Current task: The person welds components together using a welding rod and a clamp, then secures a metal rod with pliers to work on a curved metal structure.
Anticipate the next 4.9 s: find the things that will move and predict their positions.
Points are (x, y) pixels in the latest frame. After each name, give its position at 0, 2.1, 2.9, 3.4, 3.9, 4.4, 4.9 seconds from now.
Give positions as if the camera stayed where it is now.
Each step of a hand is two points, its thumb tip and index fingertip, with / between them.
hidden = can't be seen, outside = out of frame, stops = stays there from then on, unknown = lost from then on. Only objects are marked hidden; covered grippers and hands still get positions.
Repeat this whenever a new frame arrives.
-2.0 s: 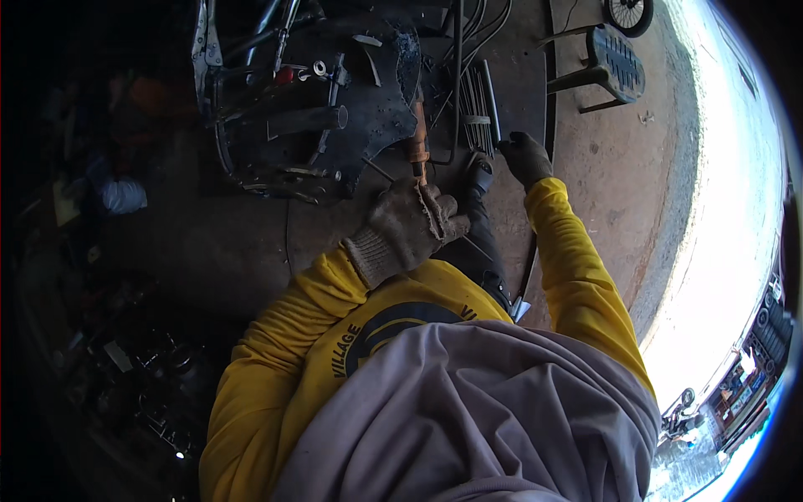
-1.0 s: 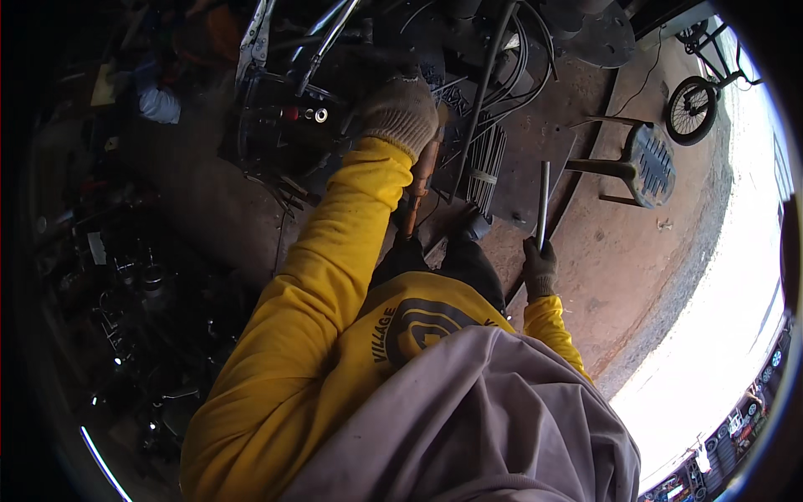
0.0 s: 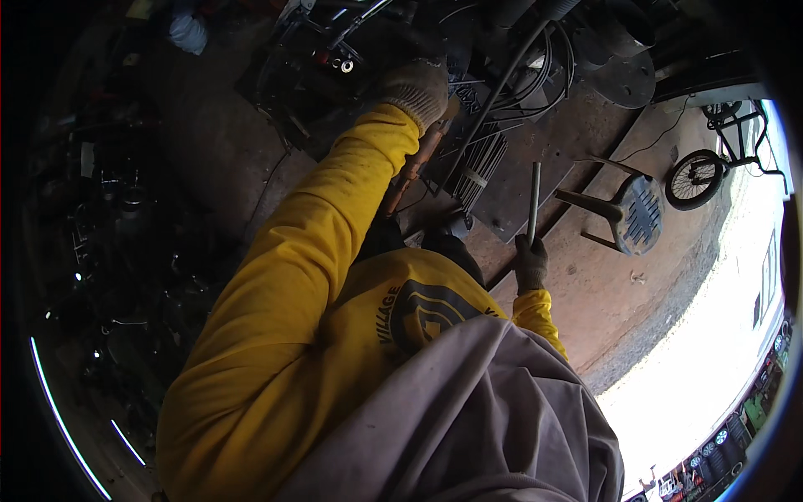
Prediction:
thin short metal rod: hidden (435, 91) hidden hidden hidden hidden (485, 127)
left hand: (440, 87)/(430, 68) (409, 70)/(417, 68) (386, 22)/(379, 1) (387, 37)/(391, 29) (428, 58)/(425, 54) (442, 80)/(432, 78) (447, 125)/(440, 117)

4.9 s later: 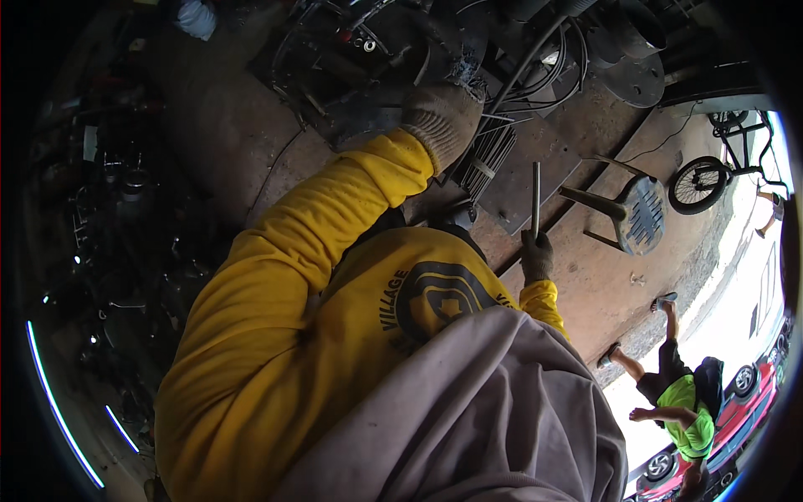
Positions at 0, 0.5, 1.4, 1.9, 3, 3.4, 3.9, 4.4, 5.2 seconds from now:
silver metal pipe: (536, 201) (529, 195) (544, 111) (565, 109) (568, 109) (570, 109) (570, 109) (565, 109) (525, 184)
thin short metal rod: (496, 117) (471, 145) (478, 124) hidden (501, 120) (504, 120) (500, 113) (502, 121) hidden
left hand: (458, 113)/(452, 105) (442, 138)/(447, 122) (468, 115)/(484, 112) (479, 105)/(489, 97) (481, 100)/(489, 79) (487, 99)/(490, 79) (464, 74)/(480, 56) (489, 93)/(494, 71) (468, 97)/(477, 79)
right hand: (524, 230)/(525, 235) (520, 225)/(523, 230) (499, 143)/(494, 138) (502, 146)/(499, 136) (509, 140)/(512, 133) (512, 143)/(514, 137) (512, 142)/(517, 136) (516, 141)/(522, 136) (538, 231)/(543, 211)

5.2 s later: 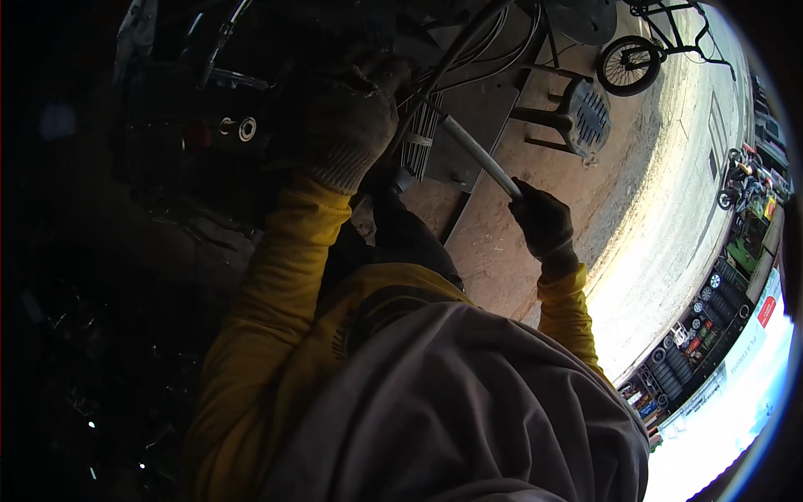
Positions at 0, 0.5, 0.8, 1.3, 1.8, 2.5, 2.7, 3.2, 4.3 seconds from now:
silver metal pipe: (482, 157) (432, 109) (424, 111) (381, 132) (339, 149) (360, 154) (358, 153) (371, 153) (330, 159)
left hand: (391, 89)/(395, 61) (375, 85)/(385, 46) (399, 116)/(405, 77) (265, 62)/(314, 26) (329, 63)/(357, 57) (329, 54)/(342, 54) (326, 58)/(340, 60) (320, 61)/(338, 63) (334, 77)/(340, 70)
right hand: (511, 204)/(511, 183) (472, 170)/(462, 147) (451, 162)/(444, 130) (387, 196)/(393, 161) (326, 214)/(342, 183) (360, 218)/(358, 187) (361, 217)/(359, 187) (378, 216)/(371, 189) (309, 223)/(318, 195)

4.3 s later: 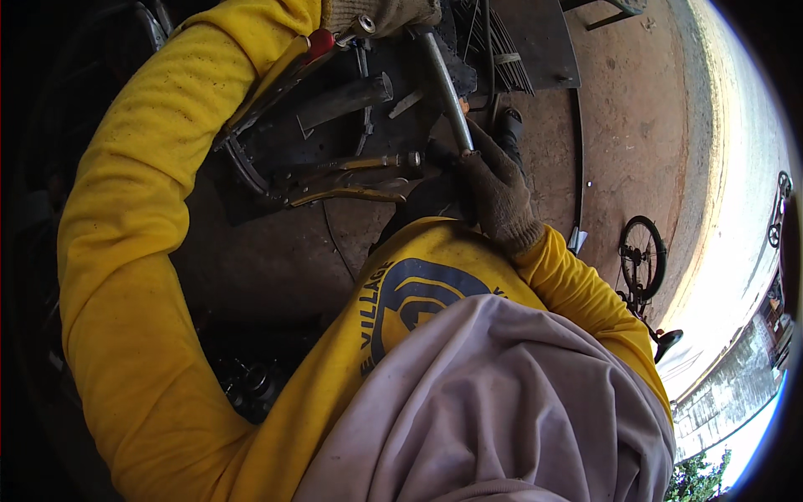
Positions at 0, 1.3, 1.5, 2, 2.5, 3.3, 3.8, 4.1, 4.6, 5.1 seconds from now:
silver metal pipe: (448, 92) (450, 96) (448, 97) (444, 97) (444, 97) (436, 99) (435, 104) (429, 106) (425, 108) (477, 140)
left hand: (401, 23)/(400, 20) (397, 26)/(397, 24) (399, 26)/(399, 24) (403, 21)/(402, 21) (400, 38)/(405, 44) (400, 20)/(394, 17) (399, 18)/(391, 18) (402, 22)/(399, 21) (397, 22)/(403, 23) (408, 19)/(406, 13)
right hand: (463, 156)/(456, 133) (464, 154)/(455, 129) (458, 159)/(451, 132) (451, 158)/(446, 133) (457, 158)/(445, 133) (442, 161)/(439, 136) (418, 167)/(442, 131) (402, 171)/(431, 129) (387, 188)/(433, 127) (487, 202)/(483, 180)

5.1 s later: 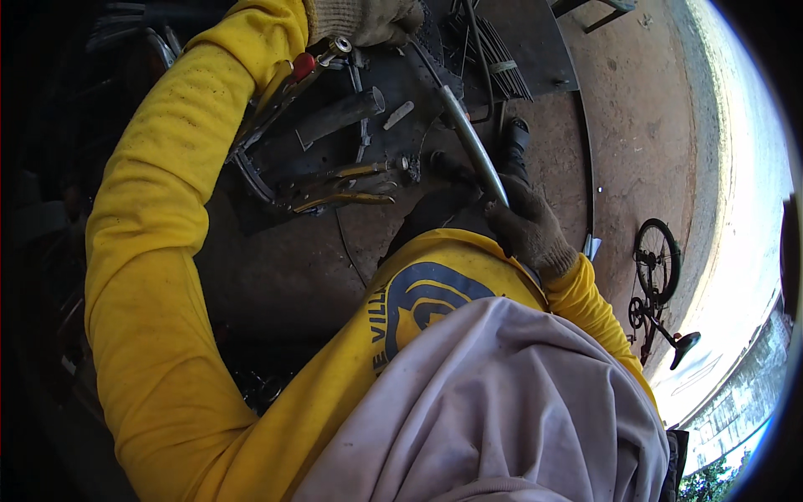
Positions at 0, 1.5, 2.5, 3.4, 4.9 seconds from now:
silver metal pipe: (476, 147) (575, 60) (572, 88) (603, 94) (534, 103)
thin short metal rod: (425, 64) (235, 283) hidden hidden hidden
left hand: (400, 34)/(400, 28) (239, 275)/(237, 266) (503, 127)/(491, 100) (447, 151)/(432, 130) (508, 179)/(514, 156)
right hand: (487, 206)/(484, 186) (579, 98)/(575, 87) (573, 125)/(572, 117) (597, 128)/(594, 122) (543, 132)/(543, 129)

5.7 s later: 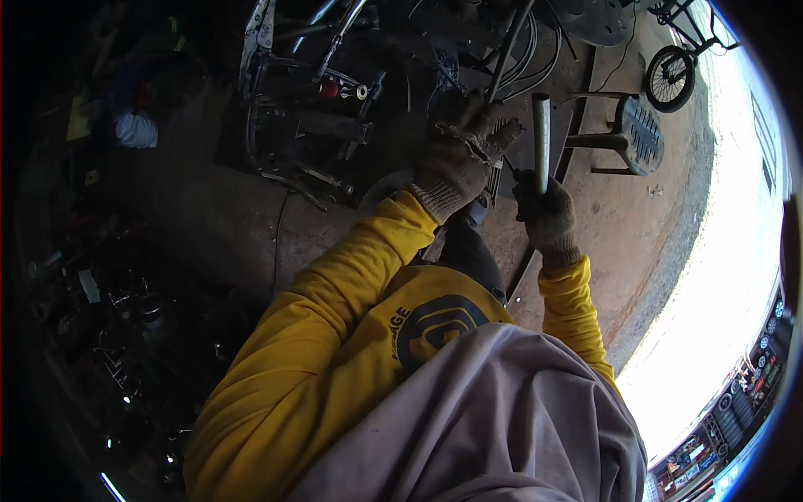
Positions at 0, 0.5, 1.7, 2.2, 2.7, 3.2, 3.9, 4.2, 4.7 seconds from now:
silver metal pipe: (542, 144) (507, 94) (517, 83) (535, 84) (545, 79) (545, 77) (553, 87) (560, 158) (517, 135)
thin short metal rod: (508, 164) (487, 122) hidden (496, 116) (501, 116) (503, 116) (505, 118) (496, 112) hidden
left hand: (497, 148)/(514, 125) (462, 118)/(472, 99) (465, 105)/(467, 80) (470, 101)/(471, 80) (476, 102)/(474, 84) (476, 102)/(473, 84) (472, 98)/(473, 82) (458, 97)/(466, 78) (453, 95)/(457, 82)
right hand: (519, 183)/(517, 176) (502, 138)/(504, 137) (503, 127)/(501, 123) (512, 133)/(509, 125) (517, 134)/(513, 123) (519, 132)/(515, 124) (529, 132)/(528, 121) (575, 185)/(573, 174) (546, 172)/(542, 148)

